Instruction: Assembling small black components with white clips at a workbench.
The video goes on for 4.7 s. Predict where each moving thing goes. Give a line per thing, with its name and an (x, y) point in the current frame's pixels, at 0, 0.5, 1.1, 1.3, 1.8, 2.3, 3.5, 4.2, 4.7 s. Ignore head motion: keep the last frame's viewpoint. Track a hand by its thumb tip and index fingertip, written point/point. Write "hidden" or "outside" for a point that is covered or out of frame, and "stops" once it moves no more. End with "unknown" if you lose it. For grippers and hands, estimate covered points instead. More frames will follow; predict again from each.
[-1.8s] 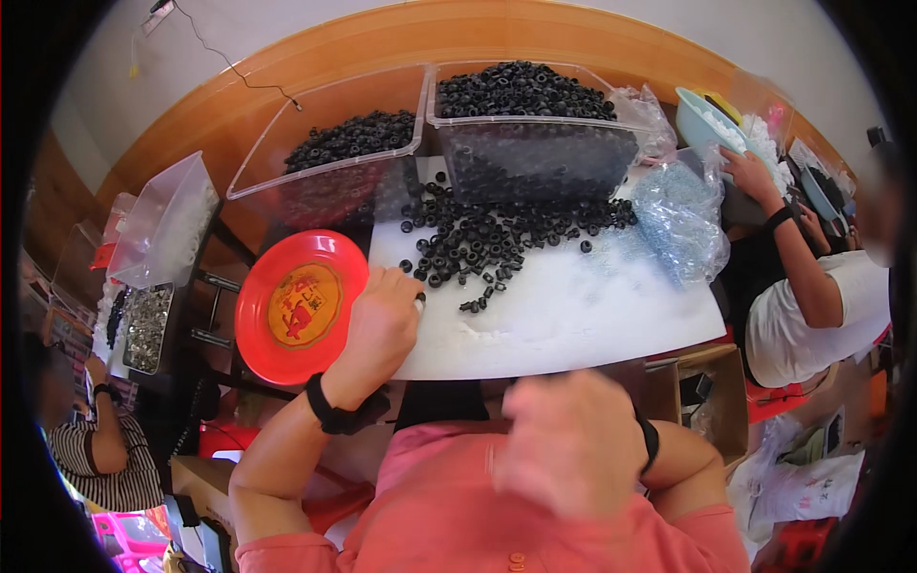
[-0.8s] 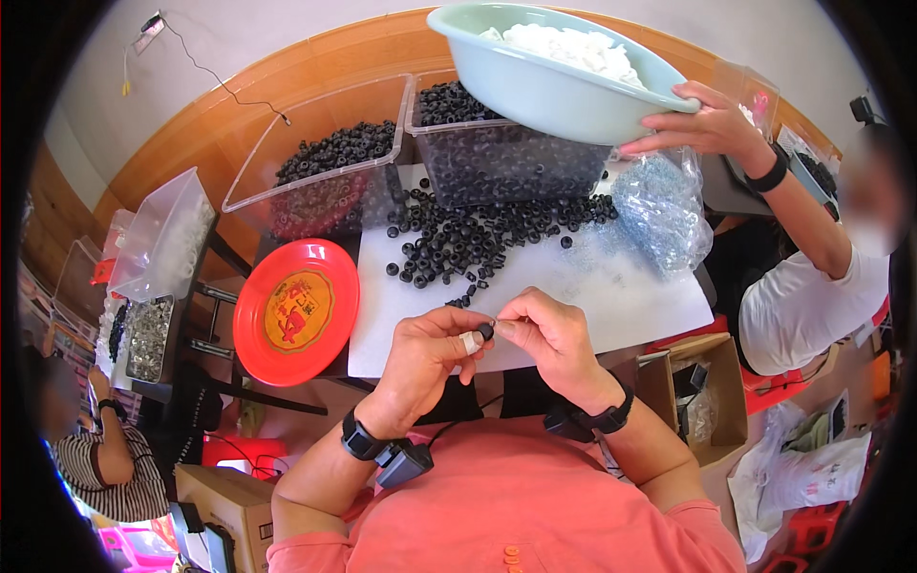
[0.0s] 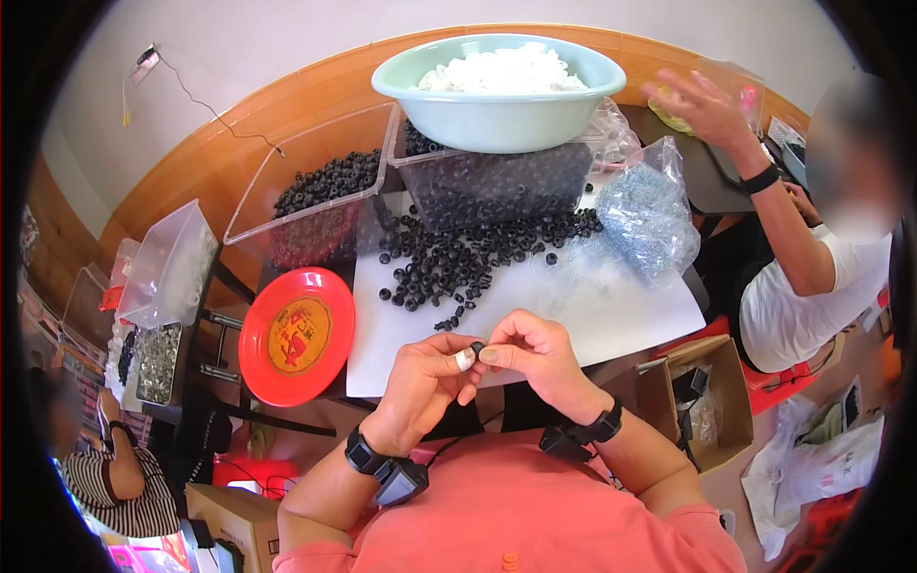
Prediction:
light teal plastic basin: (499, 95) (499, 95) (499, 95) (499, 95) (499, 95) (499, 95) (508, 85) (166, 153) (110, 356)
round black plastic cap: (477, 348) (480, 344) (480, 340) (482, 334) (483, 334) (486, 334) (511, 336) (513, 334) (521, 334)
left hand: (467, 350)/(480, 343) (473, 349)/(485, 343) (469, 342)/(484, 341) (471, 337)/(487, 334) (470, 338)/(487, 330) (473, 339)/(490, 332) (475, 79)/(469, 89) (157, 193)/(168, 171) (107, 392)/(119, 389)
right hand: (485, 350)/(495, 351) (484, 341)/(498, 346) (497, 335)/(497, 327) (496, 337)/(494, 328) (502, 340)/(497, 330) (503, 342)/(499, 330) (502, 345)/(516, 335) (505, 344)/(518, 334) (512, 344)/(523, 334)

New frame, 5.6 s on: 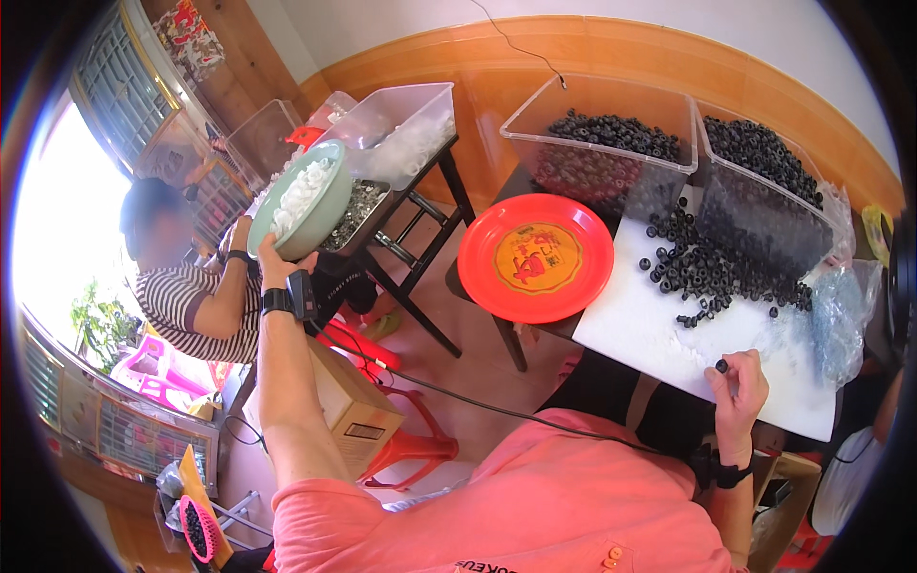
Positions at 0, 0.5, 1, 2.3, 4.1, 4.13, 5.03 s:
light teal plastic basin: (302, 202) (294, 204) (294, 204) (343, 203) stops
round black plastic cap: (722, 367) (720, 366) (720, 368) (714, 367) (690, 349) (689, 349) (685, 335)
left hand: (283, 232)/(291, 240) (266, 235)/(287, 244) (279, 235)/(269, 232) (709, 370)/(727, 361) (677, 354)/(695, 341) (678, 353)/(696, 341) (678, 339)/(691, 327)
right hand: (711, 371)/(725, 365) (710, 371)/(724, 367) (709, 373)/(723, 365) (720, 386)/(736, 375) (739, 345)/(738, 336) (739, 344)/(737, 335) (709, 335)/(710, 327)

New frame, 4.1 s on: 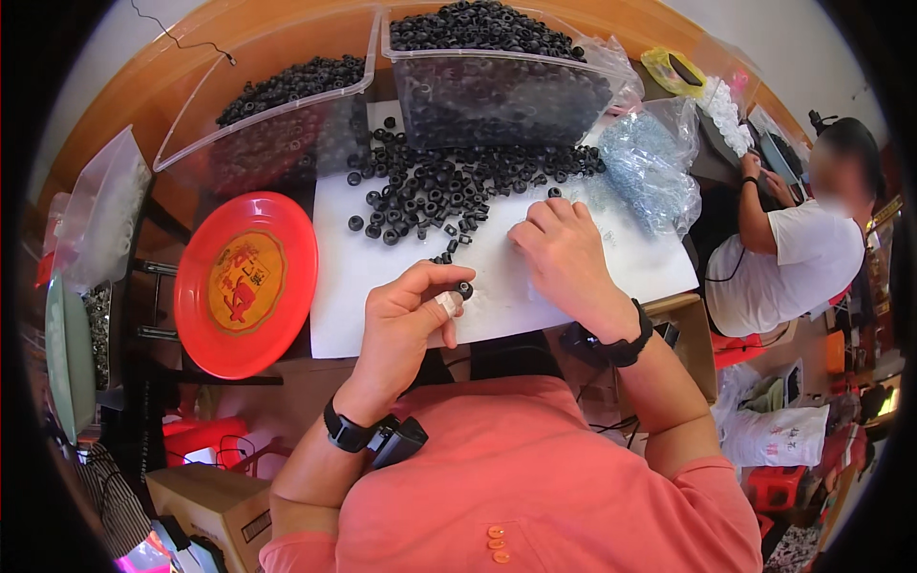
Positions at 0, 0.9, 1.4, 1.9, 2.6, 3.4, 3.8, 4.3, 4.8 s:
round black plastic cap: (463, 289) (447, 279) (458, 281) (459, 282) (460, 290) (462, 290) (467, 294) (467, 300) (268, 268)
small black plastic insert: hidden (473, 220) (481, 259) (469, 275) (467, 285) hidden hidden hidden hidden
left hand: (451, 302)/(467, 277) (440, 290)/(451, 266) (456, 293)/(463, 274) (458, 287)/(462, 271) (458, 291)/(461, 279) (451, 288)/(460, 277) (462, 297)/(471, 297) (457, 298)/(469, 302) (266, 273)/(262, 256)
right hand: (529, 246)/(521, 238) (485, 256)/(481, 247) (490, 262)/(491, 250) (482, 280)/(481, 271) (476, 296)/(485, 286) (465, 293)/(475, 278) (465, 300)/(486, 290) (457, 306)/(475, 297) (565, 268)/(575, 260)

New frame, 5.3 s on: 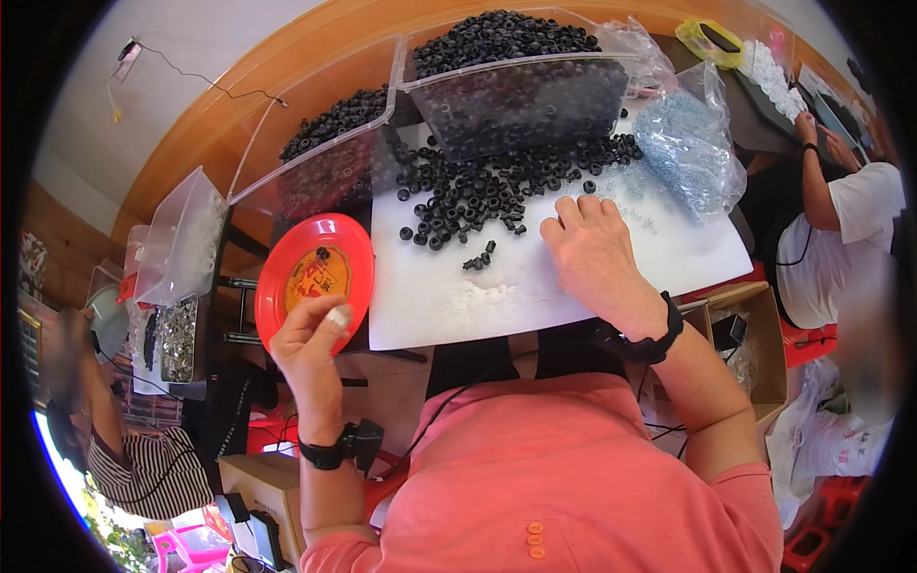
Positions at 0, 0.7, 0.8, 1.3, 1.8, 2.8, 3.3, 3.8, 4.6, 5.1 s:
round black plastic cap: (420, 239) (420, 239) (420, 239) (423, 234) (430, 257) (495, 301) (495, 296) (498, 302) (513, 298) (529, 292)
tiny white clip: hidden hidden hidden hidden (555, 274) (504, 298) (510, 295) hidden hidden hidden
left hand: (341, 308)/(340, 297) (300, 317)/(302, 307) (340, 302)/(343, 292) (418, 244)/(424, 228) (424, 262)/(427, 246) (481, 303)/(492, 289) (486, 301)/(499, 284) (489, 302)/(504, 292) (498, 294)/(516, 286) (488, 298)/(503, 278)
right hand: (559, 243)/(559, 238) (548, 270)/(548, 265) (551, 270)/(550, 265) (565, 270)/(561, 264) (564, 277)/(564, 270) (509, 298)/(507, 294) (523, 299)/(525, 295) (513, 298)/(525, 297) (516, 309)/(522, 288) (530, 300)/(535, 279)

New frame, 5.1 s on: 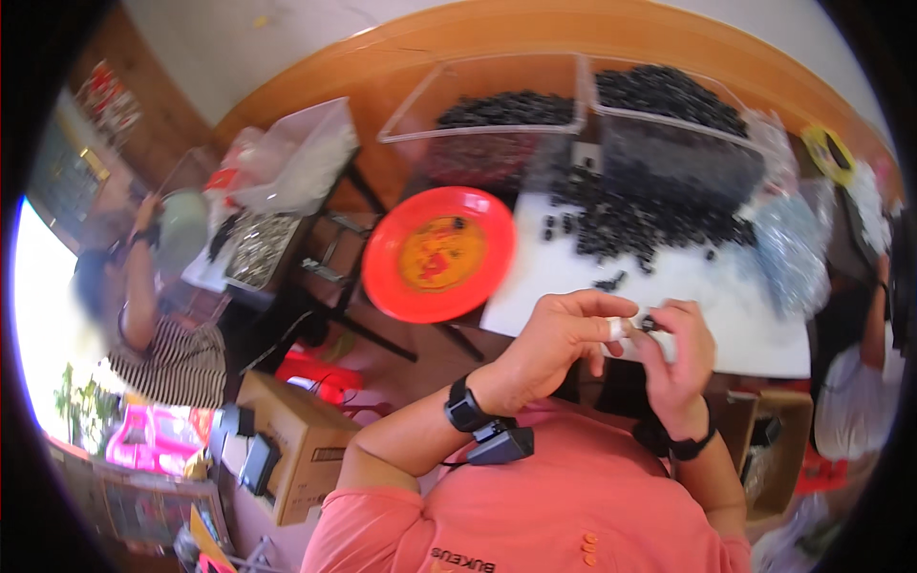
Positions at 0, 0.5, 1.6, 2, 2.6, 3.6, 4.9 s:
light teal plastic basin: (181, 232) (181, 232) (181, 232) (181, 232) (248, 138) (777, 43) (832, 182)
round black plastic cap: (648, 324) (667, 308) (657, 317) (659, 319) (657, 321) (627, 320) (638, 324)
left hand: (613, 317)/(625, 305) (315, 260)/(339, 250) (309, 261)/(318, 252) (221, 266)/(242, 274) (258, 165)/(274, 191) (732, 54)/(733, 59) (876, 199)/(861, 210)
right hand: (641, 332)/(655, 314) (655, 316)/(669, 307) (649, 326)/(660, 316) (652, 327)/(663, 317) (648, 330)/(662, 320) (623, 327)/(637, 323) (632, 334)/(645, 325)

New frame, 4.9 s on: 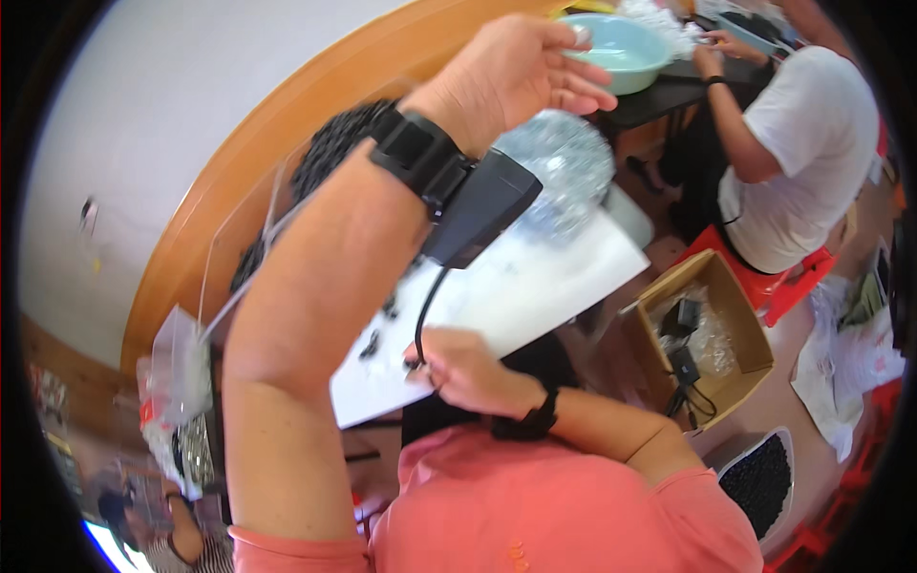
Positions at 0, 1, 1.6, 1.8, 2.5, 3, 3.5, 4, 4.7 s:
round black plastic cap: (411, 364) (394, 385) (371, 397) (322, 418) (367, 384) (382, 374) stops
tiny white clip: hidden (401, 384) (377, 396) (328, 416) (369, 383) hidden hidden hidden hidden
left hand: (567, 25)/(580, 52) (391, 388)/(398, 372) (367, 399)/(374, 384) (315, 420)/(322, 405) (365, 392)/(371, 374) (378, 380)/(384, 363) stops
right hand: (414, 374)/(417, 361) (402, 394)/(387, 379) (377, 399)/(365, 390) (327, 422)/(316, 414) (472, 311)/(466, 305) (403, 319)/(398, 313) (435, 329)/(432, 324) (442, 335)/(425, 329) (438, 327)/(432, 323)

